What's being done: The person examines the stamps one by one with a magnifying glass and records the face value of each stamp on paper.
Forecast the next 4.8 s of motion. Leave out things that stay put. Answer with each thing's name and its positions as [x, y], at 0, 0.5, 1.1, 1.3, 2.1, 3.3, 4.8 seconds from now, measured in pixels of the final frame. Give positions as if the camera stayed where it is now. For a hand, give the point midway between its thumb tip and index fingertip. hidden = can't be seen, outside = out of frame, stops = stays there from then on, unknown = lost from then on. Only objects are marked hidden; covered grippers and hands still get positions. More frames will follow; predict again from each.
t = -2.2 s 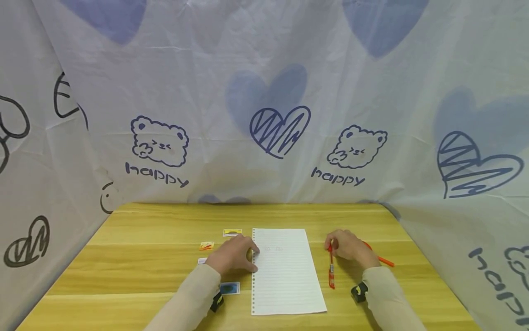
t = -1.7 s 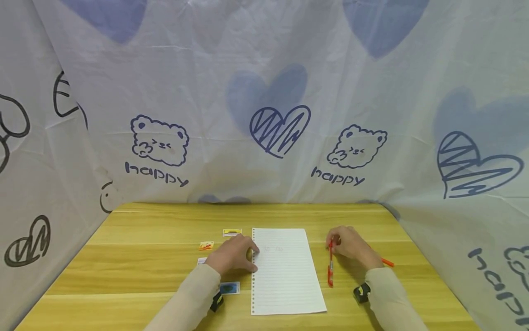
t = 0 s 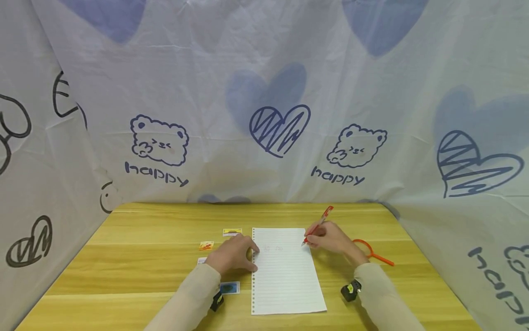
red pen: [317, 225] [313, 229] [308, 231] [308, 231] [310, 229] stops
right hand: [303, 234] [295, 236] [290, 238] [291, 238] [293, 239] stops

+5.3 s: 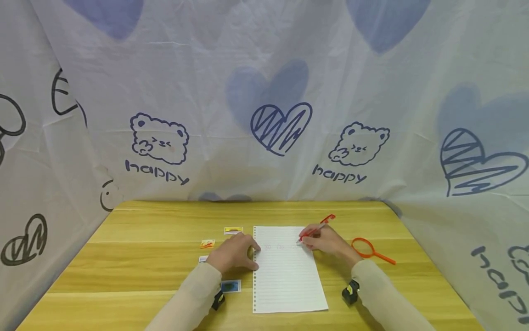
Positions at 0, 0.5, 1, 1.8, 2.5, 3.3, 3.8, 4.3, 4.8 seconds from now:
red pen: [316, 228] [318, 226] [324, 231] [331, 249] [332, 259] [338, 260] stops
right hand: [298, 235] [304, 232] [312, 230] [322, 234] [326, 238] stops

